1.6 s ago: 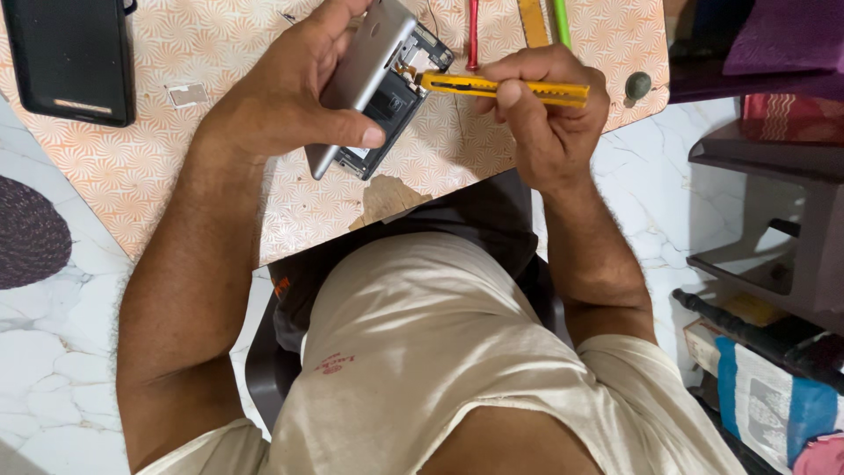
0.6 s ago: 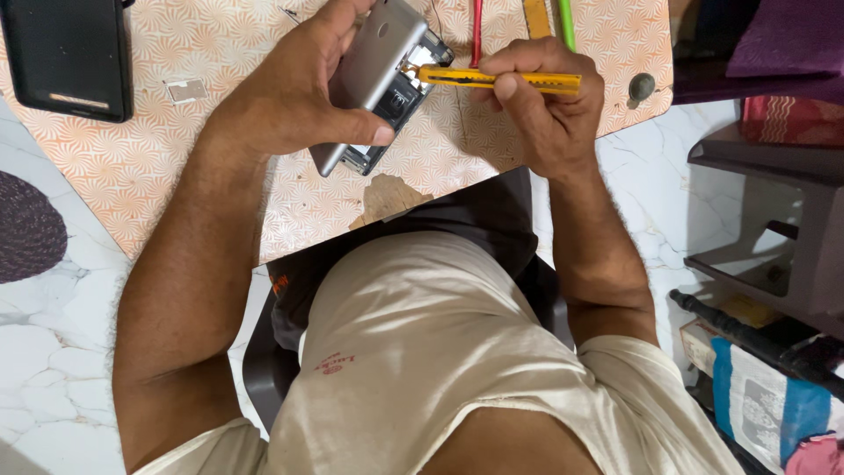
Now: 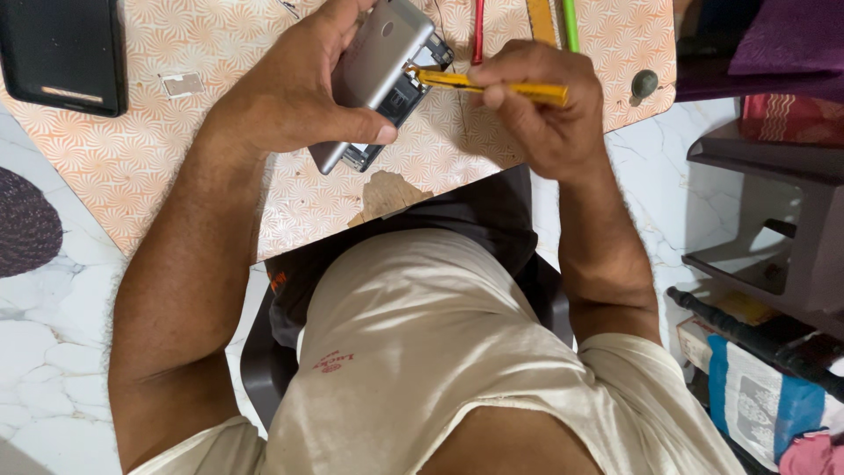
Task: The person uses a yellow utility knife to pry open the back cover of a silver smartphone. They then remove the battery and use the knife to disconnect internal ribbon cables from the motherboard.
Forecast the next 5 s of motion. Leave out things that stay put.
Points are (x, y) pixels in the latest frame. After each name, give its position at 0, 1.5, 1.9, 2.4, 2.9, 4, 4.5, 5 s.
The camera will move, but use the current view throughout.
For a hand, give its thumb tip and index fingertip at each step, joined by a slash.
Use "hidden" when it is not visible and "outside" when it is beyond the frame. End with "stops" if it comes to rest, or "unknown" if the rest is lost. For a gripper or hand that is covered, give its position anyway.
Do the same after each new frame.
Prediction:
yellow utility knife: (493, 87) (482, 39) (483, 83) (469, 104) (481, 94) hidden (419, 38) (431, 48)
black smartphone body with exposed internals: (400, 100) (396, 110) (392, 111) (393, 110) (398, 107) (420, 82) (422, 93) (386, 83)
left hand: (392, 137)/outside (389, 143)/(406, 16) (383, 145)/(401, 30) (382, 139)/(399, 41) (370, 125)/(371, 48) (352, 114)/(368, 42) (339, 109)/(369, 42) unknown
right hand: (490, 90)/(481, 77) (485, 51)/(479, 42) (505, 84)/(497, 75) (488, 110)/(486, 94) (491, 98)/(494, 93) (505, 18)/(497, 47) (438, 43)/(445, 63) (454, 58)/(438, 76)

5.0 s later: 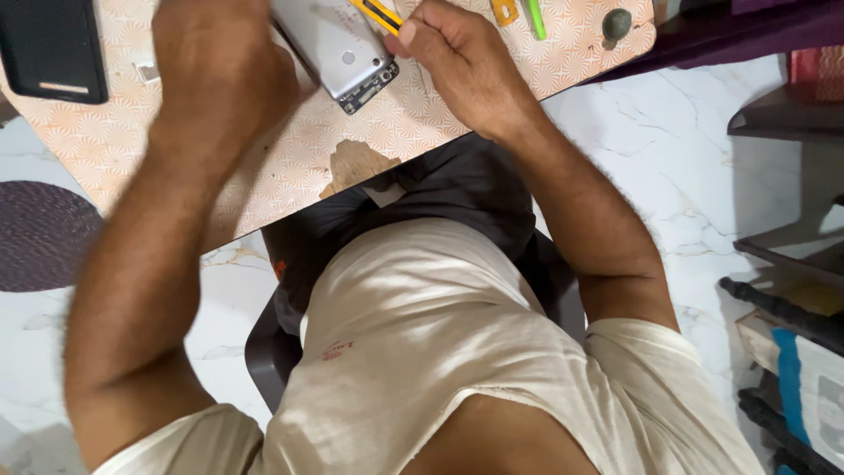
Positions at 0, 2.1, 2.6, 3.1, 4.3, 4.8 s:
yellow utility knife: (386, 18) (394, 52) (397, 60) (397, 87) (375, 38) (402, 48)
black smartphone body with exposed internals: (361, 87) (361, 87) (361, 87) (361, 87) (331, 32) (350, 20)
right hand: (408, 25)/(400, 48) (393, 26)/(372, 39) (412, 78)/(396, 44) (394, 123)/(376, 82) (364, 95)/(364, 25) (405, 69)/(405, 46)

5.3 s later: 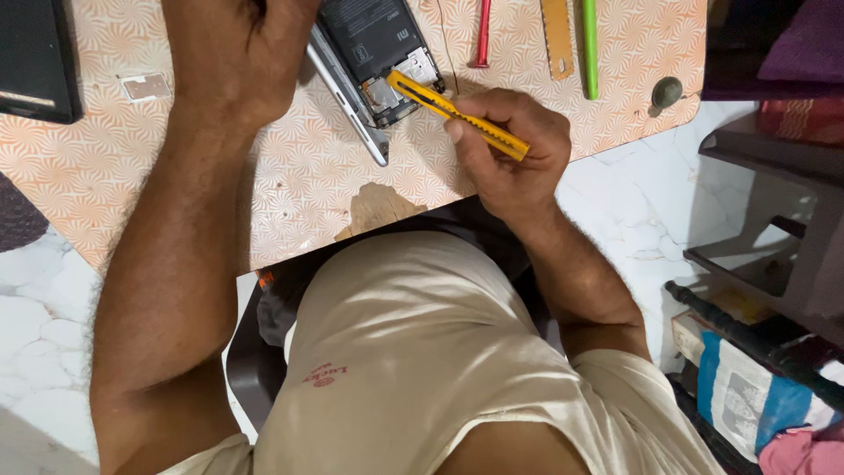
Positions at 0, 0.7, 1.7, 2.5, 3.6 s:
yellow utility knife: (459, 115) (455, 117) (469, 105) (483, 101) outside
silver phone back cover: (342, 90) (341, 91) (343, 99) (338, 94) (294, 20)
left hand: outside/(292, 15) outside outside/(308, 9) outside outside
right hand: (456, 123)/(466, 107) (452, 129)/(464, 111) (475, 111)/(474, 102) (484, 124)/(494, 105) (394, 87)/outside

